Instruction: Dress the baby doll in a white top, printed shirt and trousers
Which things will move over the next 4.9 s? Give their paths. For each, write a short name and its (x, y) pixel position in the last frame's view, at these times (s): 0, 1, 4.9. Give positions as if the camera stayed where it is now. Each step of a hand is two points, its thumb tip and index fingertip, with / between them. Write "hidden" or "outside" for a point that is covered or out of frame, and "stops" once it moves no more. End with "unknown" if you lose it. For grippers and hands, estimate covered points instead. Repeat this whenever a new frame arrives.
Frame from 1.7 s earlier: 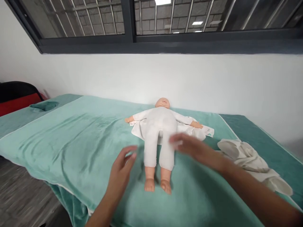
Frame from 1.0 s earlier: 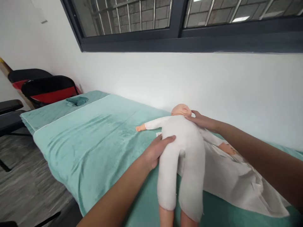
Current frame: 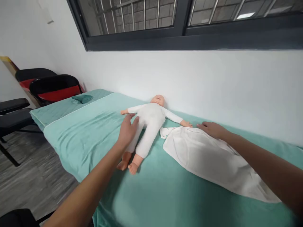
baby doll with white cloth body: (151, 118) (152, 124) (152, 124)
white printed baby shirt: (211, 158) outside outside
right hand: (196, 123)/(201, 129) outside/(259, 215) unknown

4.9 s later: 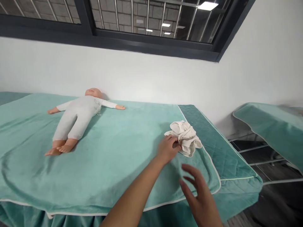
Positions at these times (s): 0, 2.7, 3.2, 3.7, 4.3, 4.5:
white printed baby shirt: (181, 131) (112, 138) (101, 147) (134, 136) (125, 161) (133, 156)
crumpled printed baby trousers: (190, 143) (184, 148) (188, 151) stops
left hand: (179, 143)/(178, 142) (123, 107)/(123, 111) (138, 125)/(136, 131) (130, 136)/(136, 127) (123, 124)/(134, 117) (123, 123)/(132, 120)
right hand: (181, 177)/(182, 166) (182, 147)/(192, 138) (168, 156)/(182, 138) (150, 122)/(145, 119) (132, 134)/(132, 132) (142, 123)/(138, 124)

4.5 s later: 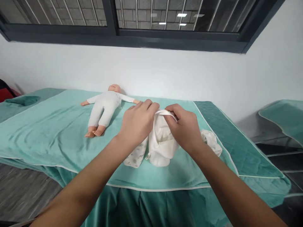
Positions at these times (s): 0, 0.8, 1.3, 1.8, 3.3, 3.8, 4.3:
white printed baby shirt: (159, 140) (162, 131) (154, 130) (151, 135) (150, 127) (152, 125) (154, 123)
left hand: (150, 113)/(157, 111) (128, 113)/(132, 109) (133, 114)/(136, 110) (144, 117)/(141, 111) (138, 118)/(140, 114) unknown
right hand: (167, 113)/(163, 114) (198, 116)/(188, 114) (171, 111)/(168, 108) (152, 119)/(158, 113) (151, 116)/(155, 112) (143, 116)/(148, 111) (139, 119)/(140, 114)

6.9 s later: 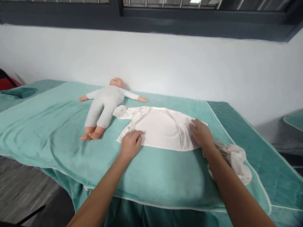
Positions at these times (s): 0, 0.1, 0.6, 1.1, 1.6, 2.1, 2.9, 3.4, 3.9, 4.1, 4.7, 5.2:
baby doll with white cloth body: (109, 98) (109, 98) (109, 98) (109, 98) (109, 98) (109, 98) (111, 98) (119, 95) (158, 124) (158, 124) (162, 127) (164, 129)
white printed baby shirt: (162, 128) (162, 128) (162, 128) (157, 127) (157, 128) (158, 129) (158, 129) (158, 129) (158, 129) (158, 129) (158, 129) (142, 131)
left hand: (138, 135)/(143, 134) (137, 134)/(142, 132) (130, 136)/(132, 133) (121, 134)/(123, 132) (121, 139)/(127, 133) (121, 137)/(126, 132) (101, 95)/(106, 101) (103, 90)/(110, 94) (148, 122)/(152, 121) (143, 124)/(147, 124) (141, 125)/(146, 123) (128, 113)/(129, 114)
right hand: (191, 124)/(191, 120) (185, 122)/(184, 117) (142, 111)/(146, 105) (144, 106)/(144, 105) (153, 112)/(154, 110) unknown

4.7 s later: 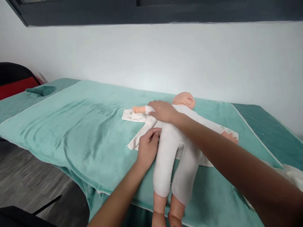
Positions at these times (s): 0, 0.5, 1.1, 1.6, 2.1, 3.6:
baby doll with white cloth body: (180, 134) (183, 136) (180, 136) (181, 130) (171, 128) (171, 128)
white printed baby shirt: (159, 129) (155, 135) (156, 136) (157, 132) (192, 143) (165, 128)
left hand: (157, 132)/(162, 129) (141, 116)/(142, 117) (149, 116)/(149, 119) (154, 111)/(154, 112) (164, 103)/(163, 107) (145, 153)/(148, 153)
right hand: (150, 112)/(149, 109) (150, 119)/(157, 117) (158, 111)/(158, 108) (202, 116)/(202, 115) (187, 120)/(186, 114) (188, 120)/(186, 116)

